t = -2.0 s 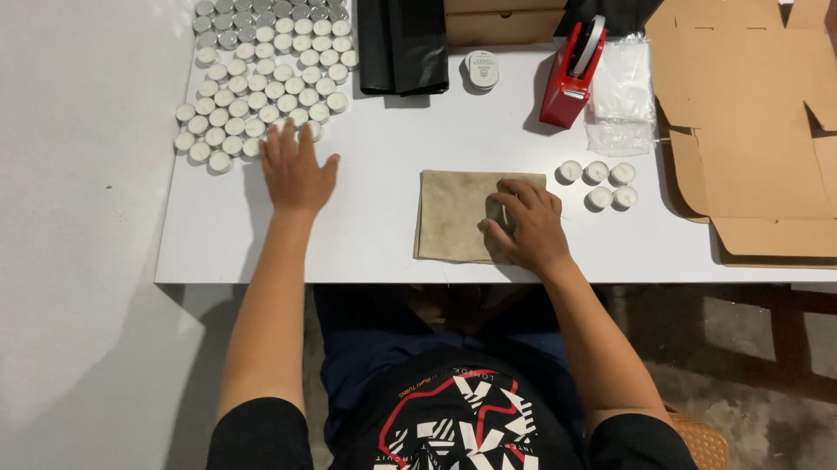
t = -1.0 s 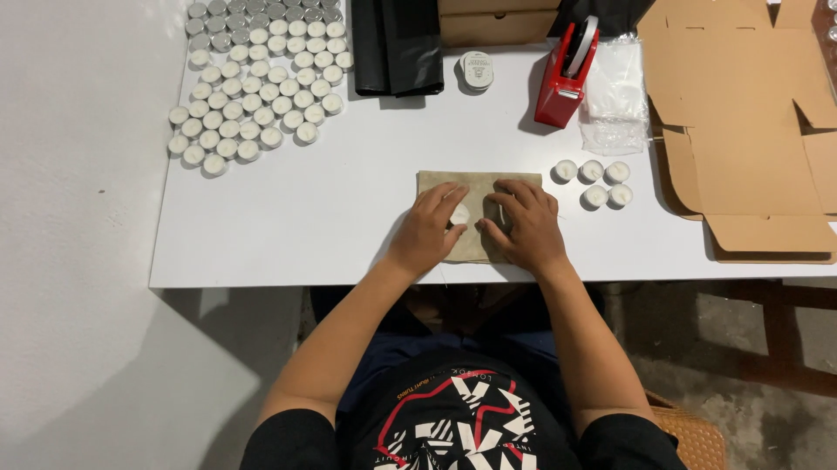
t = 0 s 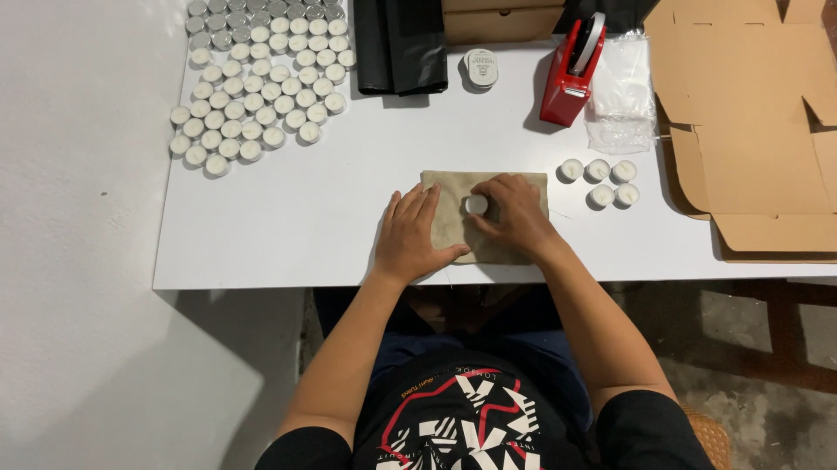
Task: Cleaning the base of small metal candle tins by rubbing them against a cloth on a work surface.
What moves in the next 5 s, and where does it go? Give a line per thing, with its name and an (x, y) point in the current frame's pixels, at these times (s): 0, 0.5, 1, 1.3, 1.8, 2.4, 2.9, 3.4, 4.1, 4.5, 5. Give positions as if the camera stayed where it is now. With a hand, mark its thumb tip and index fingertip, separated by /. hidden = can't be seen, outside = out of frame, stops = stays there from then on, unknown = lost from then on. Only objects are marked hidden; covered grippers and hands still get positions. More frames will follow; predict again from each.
white tealight candle in metal tin: (476, 205) (452, 225) (469, 189) (470, 195) (491, 188) (469, 214) (488, 178) (470, 190) (488, 178) (490, 179) (486, 191)
right hand: (473, 220)/(475, 194) (453, 242)/(449, 215) (471, 207)/(467, 181) (470, 211)/(468, 183) (487, 205)/(491, 177) (470, 233)/(463, 204) (486, 192)/(488, 170) (474, 208)/(469, 177) (487, 197)/(485, 168) (488, 197)/(488, 171) (480, 209)/(481, 181)

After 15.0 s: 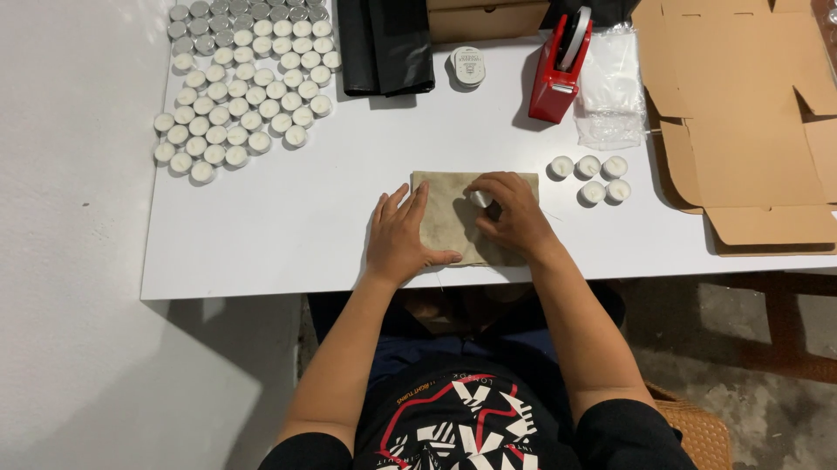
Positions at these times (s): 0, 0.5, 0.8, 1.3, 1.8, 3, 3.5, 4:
right hand: (481, 215)/(468, 187) (475, 208)/(479, 181) (467, 215)/(473, 194) (468, 218)/(471, 194) (468, 219)/(468, 193) (466, 216)/(469, 195) (466, 218)/(467, 198) (462, 224)/(466, 200)

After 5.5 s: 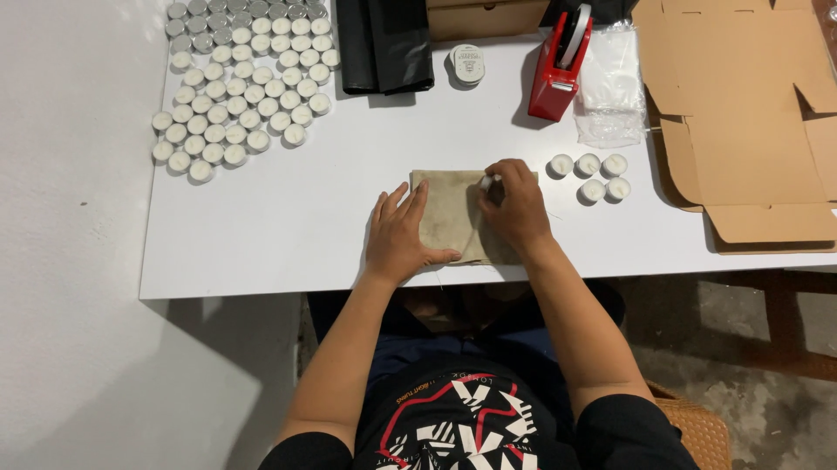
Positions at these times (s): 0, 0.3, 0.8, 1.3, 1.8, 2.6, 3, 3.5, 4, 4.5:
white tealight candle in metal tin: (487, 183) (467, 202) (467, 199) (475, 191) (473, 189) (464, 208) (463, 208) (464, 198) (475, 182) (479, 177)
right hand: (485, 195)/(489, 171) (465, 214)/(469, 189) (466, 212)/(468, 185) (477, 194)/(470, 182) (474, 195)/(471, 176) (462, 218)/(462, 196) (460, 218)/(461, 195) (464, 208)/(465, 185) (470, 192)/(477, 171) (475, 185)/(484, 165)

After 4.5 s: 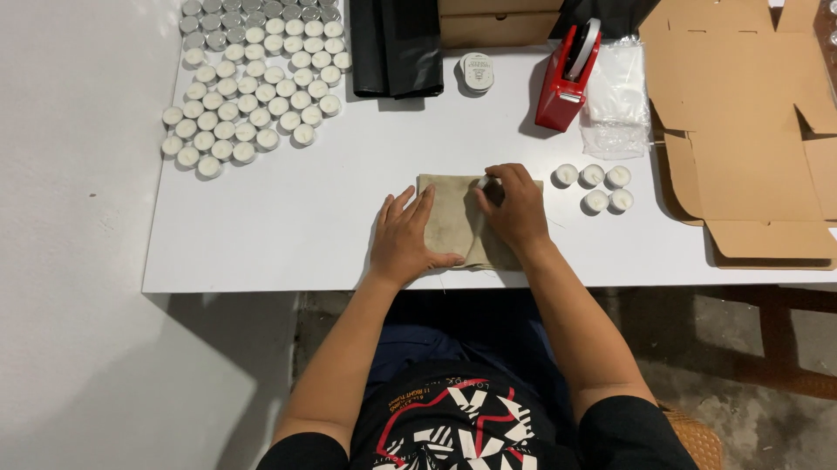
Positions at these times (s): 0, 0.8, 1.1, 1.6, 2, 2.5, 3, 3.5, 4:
white tealight candle in metal tin: (484, 183) (471, 216) (480, 190) (499, 189) (569, 200) (565, 198) (573, 187) (581, 176) (581, 176)
white tealight candle in metal tin: (565, 175) (565, 175) (565, 175) (565, 175) (565, 175) (564, 174) (573, 154) stops
white tealight candle in metal tin: (592, 175) (592, 175) (592, 175) (592, 175) (592, 175) (592, 173) (596, 166) (601, 158) (601, 158)
white tealight candle in metal tin: (619, 176) (619, 176) (619, 176) (619, 176) (619, 176) (616, 174) (620, 166) (623, 158) (623, 158)
white tealight candle in metal tin: (620, 201) (620, 201) (620, 201) (620, 201) (620, 201) (626, 199) (625, 189) (624, 178) (624, 178)
left hand: (463, 259)/(431, 188) (465, 261)/(430, 187) (465, 261)/(429, 187) (465, 261)/(429, 186) (464, 261)/(430, 188) (464, 261)/(430, 188) (467, 262)/(431, 188) (464, 259)/(429, 188) (352, 166)/(315, 129)
right hand: (479, 191)/(489, 172) (465, 225)/(464, 203) (474, 199)/(478, 176) (491, 197)/(495, 173) (565, 206)/(567, 193) (549, 196)/(576, 165) (568, 173)/(583, 146) (487, 219)/(489, 181) (453, 234)/(457, 202)

